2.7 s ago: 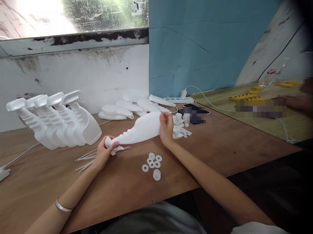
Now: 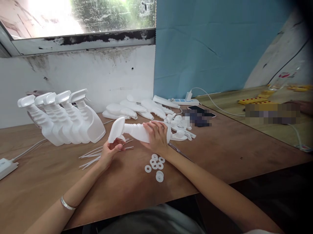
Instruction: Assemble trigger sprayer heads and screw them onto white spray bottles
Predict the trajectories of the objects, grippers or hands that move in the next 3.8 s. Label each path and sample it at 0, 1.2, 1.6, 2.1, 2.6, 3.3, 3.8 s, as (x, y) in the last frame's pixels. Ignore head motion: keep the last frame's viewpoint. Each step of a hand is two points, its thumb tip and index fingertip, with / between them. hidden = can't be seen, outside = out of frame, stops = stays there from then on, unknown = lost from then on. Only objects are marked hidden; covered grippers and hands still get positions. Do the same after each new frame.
white trigger sprayer head: (117, 130) (110, 140) (112, 144) (118, 156) (121, 158) (124, 162) (122, 159)
left hand: (122, 144)/(122, 138) (119, 143)/(117, 136) (124, 145)/(121, 139) (125, 154)/(126, 145) (127, 156)/(129, 147) (125, 157)/(133, 153) (125, 154)/(124, 144)
right hand: (141, 137)/(142, 124) (139, 138)/(132, 135) (140, 138)/(133, 135) (139, 138)/(135, 135) (141, 137)/(139, 137) stops

